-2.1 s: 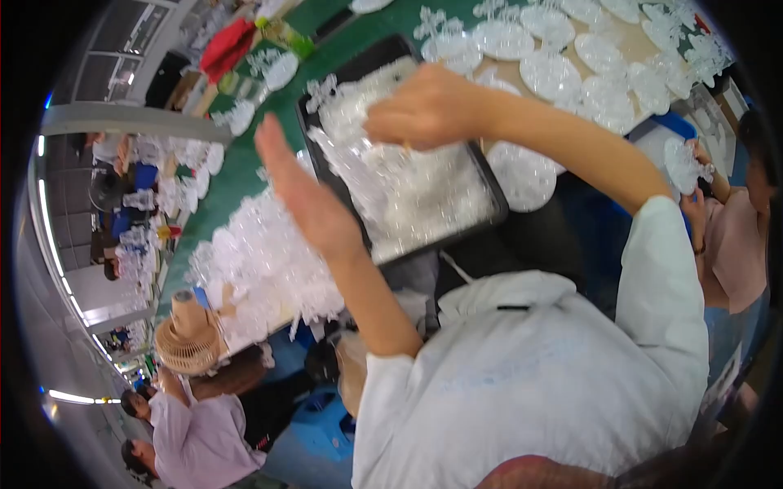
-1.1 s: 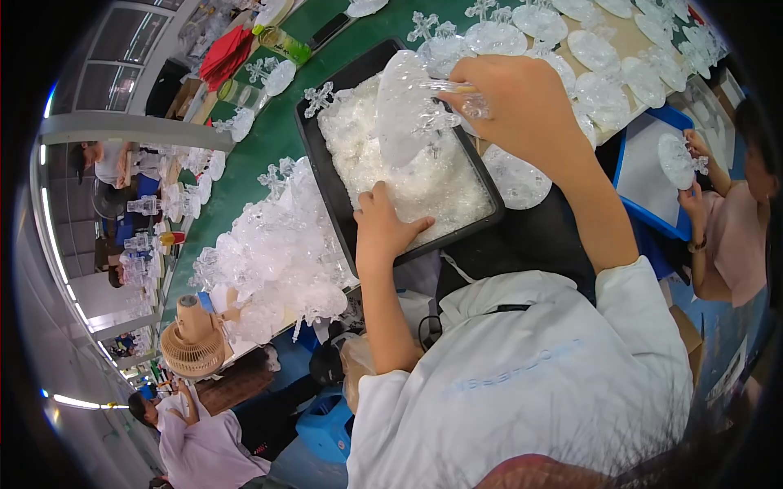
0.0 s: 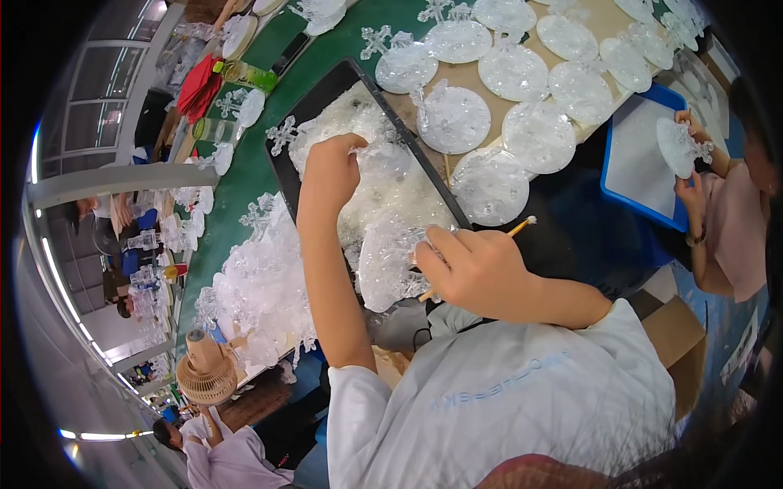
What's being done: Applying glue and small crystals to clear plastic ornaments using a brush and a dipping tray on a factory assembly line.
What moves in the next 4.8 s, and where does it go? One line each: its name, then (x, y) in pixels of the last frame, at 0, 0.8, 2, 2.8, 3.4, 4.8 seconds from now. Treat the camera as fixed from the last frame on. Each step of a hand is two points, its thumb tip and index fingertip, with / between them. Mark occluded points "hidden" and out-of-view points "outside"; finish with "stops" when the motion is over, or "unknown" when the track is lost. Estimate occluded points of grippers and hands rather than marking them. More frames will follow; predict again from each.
clear cross ornament on round base: (398, 260) (373, 228) (343, 203) (333, 209) (300, 200) (259, 228)
thin yellow brush: (483, 254) (464, 227) (372, 198) (358, 76) hidden (323, 183)
left hand: (352, 154)/(360, 142) (323, 187)/(328, 200) (308, 202)/(308, 191) (316, 194)/(296, 179) (257, 205)/(261, 197) (255, 265)/(251, 249)
right hand: (440, 258)/(443, 255) (415, 225)/(420, 218) (386, 186)/(377, 176) (311, 171)/(304, 167) (256, 144)/(259, 135) (312, 196)/(286, 177)

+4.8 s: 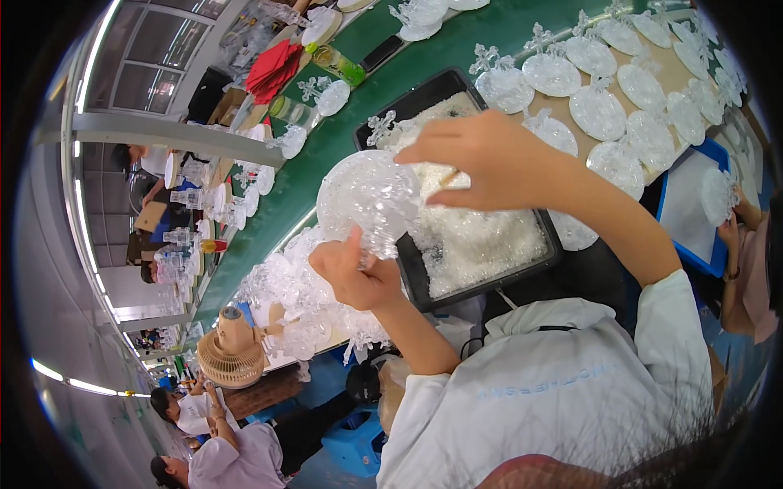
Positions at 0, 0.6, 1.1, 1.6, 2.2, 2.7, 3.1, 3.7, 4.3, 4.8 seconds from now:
clear cross ornament on round base: (369, 208) (407, 196) (412, 199) (414, 196) (400, 188) (409, 210) (407, 220) (412, 220) stops
thin yellow brush: (450, 177) (513, 182) (517, 181) (517, 186) (495, 166) (522, 235) (475, 251) (469, 236) (475, 234) (477, 233)
left hand: (357, 245)/(355, 228) (406, 250)/(407, 247) (398, 275)/(391, 261) (431, 275)/(406, 250) (396, 210)/(378, 197) (383, 233)/(378, 226) (391, 235)/(378, 245) stops
right hand: (434, 188)/(415, 162) (471, 184)/(461, 170) (471, 187)/(466, 182) (469, 191)/(458, 182) (450, 188)/(428, 176) (581, 280)/(545, 242) (481, 265)/(489, 251) (477, 253)/(487, 242) (476, 252)/(489, 237) (479, 254)/(494, 237)

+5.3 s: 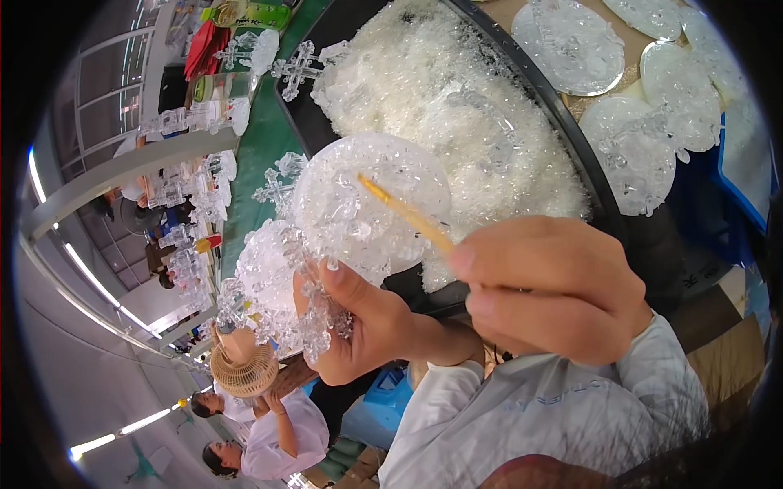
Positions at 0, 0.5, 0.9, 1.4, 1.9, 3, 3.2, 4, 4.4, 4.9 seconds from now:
clear cross ornament on round base: (357, 220) (357, 219) (360, 221) (369, 215) (376, 236) (388, 201) (384, 200) (355, 196) (348, 188) (346, 191)
thin yellow brush: (453, 252) (458, 261) (460, 256) (463, 260) (525, 278) (574, 294) (503, 274) (486, 295) (482, 310) (470, 307)
left hand: (311, 261)/(294, 268) (312, 259)/(296, 266) (319, 256)/(306, 263) (319, 259)/(309, 266) (336, 204)/(315, 226) (337, 174)/(312, 181) (354, 182)/(321, 184) (333, 205)/(290, 204) (315, 227)/(277, 226) (310, 273)/(274, 256)
right hand: (459, 299)/(489, 281) (463, 309)/(491, 300) (469, 297)/(491, 289) (468, 299)/(489, 298) (539, 336)/(572, 330) (579, 374)/(603, 341) (505, 341)/(528, 304) (500, 333)/(501, 314) (501, 344)/(506, 325) (502, 336)/(507, 324)

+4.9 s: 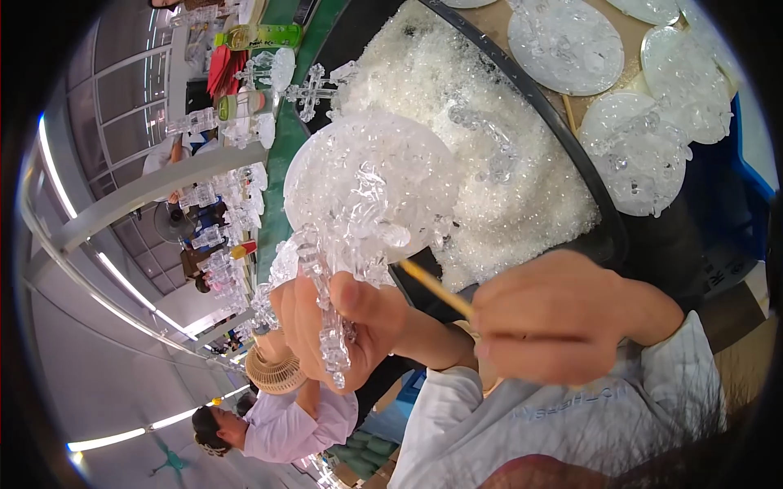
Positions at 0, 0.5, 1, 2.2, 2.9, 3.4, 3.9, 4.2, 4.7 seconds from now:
clear cross ornament on round base: (361, 214) (360, 220) (356, 223) (353, 218) (351, 224) (345, 219) (336, 206) stops
thin yellow brush: (471, 314) (496, 292) (483, 317) (470, 320) (474, 331) (498, 329) (484, 316) (491, 306) (484, 319)
left hand: (331, 285)/(302, 270) (335, 292)/(304, 280) (336, 294)/(307, 271) (294, 318)/(327, 300) (270, 317)/(322, 305) (260, 303)/(274, 276) (237, 286)/(285, 280) (232, 266)/(254, 249) (231, 260)/(270, 249)
right hand: (502, 340)/(502, 330) (496, 346)/(498, 341) (498, 346)/(505, 340) (491, 347)/(506, 339) (493, 351)/(503, 349) (502, 360)/(514, 355) (510, 344)/(519, 342) (510, 346)/(515, 338) (499, 332)/(506, 341)

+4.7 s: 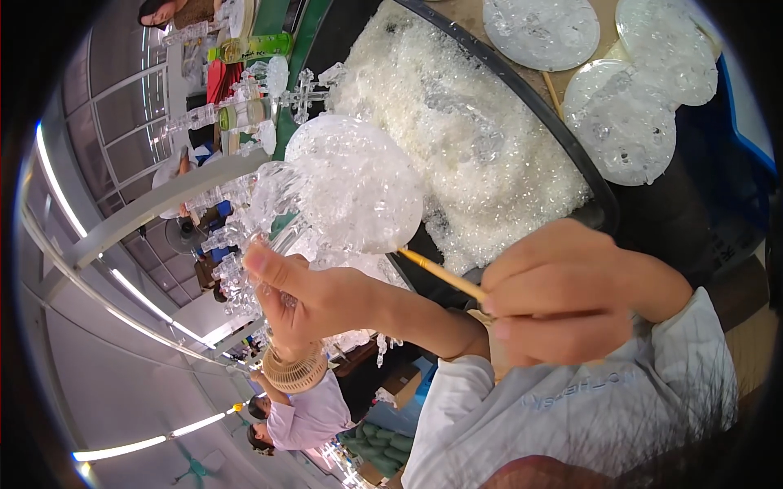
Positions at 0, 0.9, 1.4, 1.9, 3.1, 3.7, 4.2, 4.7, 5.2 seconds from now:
clear cross ornament on round base: (333, 196) (333, 196) (330, 195) (331, 200) (339, 225) stops
thin yellow brush: (485, 297) (484, 270) (485, 288) (485, 286) (518, 264) (518, 268) (542, 268) stops
left hand: (236, 257)/(274, 246) (237, 248)/(262, 233) (235, 245)/(273, 232) (236, 260)/(266, 241) (289, 330)/(297, 301) (280, 340)/(286, 300) (304, 321)/(331, 301) (302, 326)/(302, 299) (292, 328)/(306, 301)
right hand: (502, 310)/(508, 318) (501, 316)/(501, 317) (501, 311)/(497, 309) (509, 321)/(503, 319) (536, 283)/(536, 281) (540, 289)/(543, 288) (545, 291)/(558, 295) (549, 290)/(557, 294) (561, 293)/(582, 300)

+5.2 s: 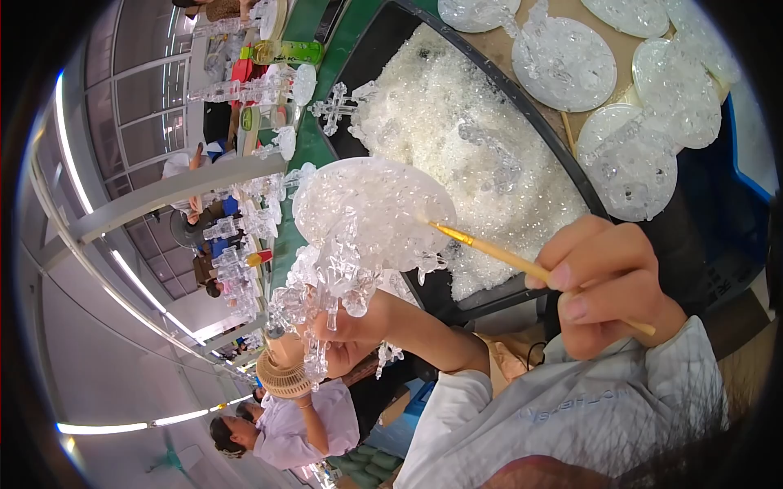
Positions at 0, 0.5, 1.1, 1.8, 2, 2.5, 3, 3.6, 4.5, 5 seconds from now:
clear cross ornament on round base: (358, 237) (362, 238) (377, 243) (384, 234) (385, 233) (390, 228) (364, 230) (341, 204) (331, 231) (354, 221)
thin yellow brush: (544, 275) (527, 279) (527, 288) (518, 283) (511, 280) (492, 293) (566, 319) (464, 83) outside hidden
clear cross ornament on round base: hidden hidden hidden hidden hidden hidden (282, 89) (282, 89) (384, 77) (363, 157)
left hand: (302, 323)/(316, 300) (330, 321)/(320, 332) (357, 291)/(327, 270) (376, 270)/(340, 254) (371, 269)/(340, 252) (366, 268)/(337, 250) (364, 241)/(342, 237) (345, 215)/(331, 217) (320, 225)/(304, 233) (326, 209)/(313, 218)
right hand: (556, 301)/(573, 305) (534, 304)/(546, 317) (534, 299)/(536, 319) (518, 311)/(519, 311) (509, 310)/(514, 313) (499, 326)/(506, 318) (578, 366)/(592, 365) (322, 35)/(304, 46) (367, 24)/(356, 19) (271, 78)/(263, 71)

